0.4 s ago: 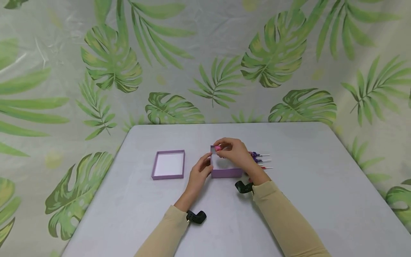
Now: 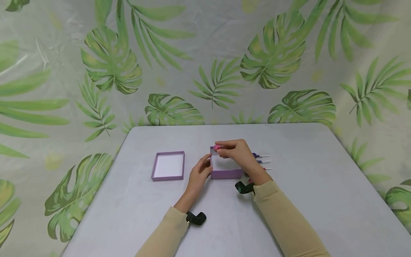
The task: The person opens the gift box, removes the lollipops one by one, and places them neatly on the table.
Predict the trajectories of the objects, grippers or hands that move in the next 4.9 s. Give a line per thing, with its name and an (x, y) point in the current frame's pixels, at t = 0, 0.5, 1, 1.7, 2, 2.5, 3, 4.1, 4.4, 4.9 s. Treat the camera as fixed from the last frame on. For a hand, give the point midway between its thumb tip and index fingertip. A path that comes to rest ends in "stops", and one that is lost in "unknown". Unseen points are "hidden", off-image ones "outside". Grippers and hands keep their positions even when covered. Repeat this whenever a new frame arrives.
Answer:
pink lollipop: (218, 148) (222, 142) (224, 140) (239, 144) (247, 147) (256, 157) (258, 168) (259, 176) (260, 177) (262, 177)
right hand: (219, 147) (226, 142) (229, 140) (245, 144) (253, 146) (262, 154) (265, 165) (265, 174) (267, 174) (276, 175)

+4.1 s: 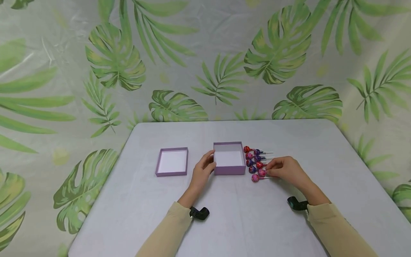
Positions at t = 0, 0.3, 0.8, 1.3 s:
right hand: (269, 171) (270, 171) (280, 172) (280, 172)

